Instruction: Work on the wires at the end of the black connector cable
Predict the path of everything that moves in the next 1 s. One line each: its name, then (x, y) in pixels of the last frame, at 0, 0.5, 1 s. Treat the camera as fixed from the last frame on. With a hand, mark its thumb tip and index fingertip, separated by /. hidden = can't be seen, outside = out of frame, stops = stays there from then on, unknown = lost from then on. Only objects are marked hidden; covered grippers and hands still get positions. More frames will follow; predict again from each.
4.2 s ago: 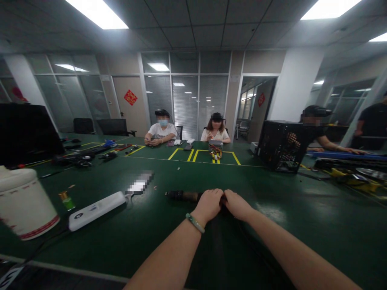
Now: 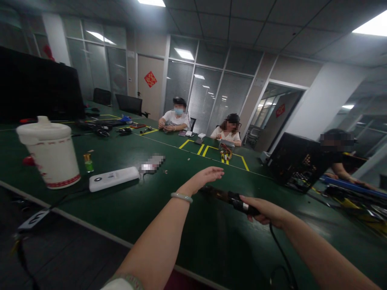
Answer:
left hand: (221, 177)/(224, 172) (230, 208)/(232, 195) (229, 207)/(232, 192)
right hand: (242, 196)/(239, 206) (244, 224)/(245, 212) (281, 256)/(276, 242)

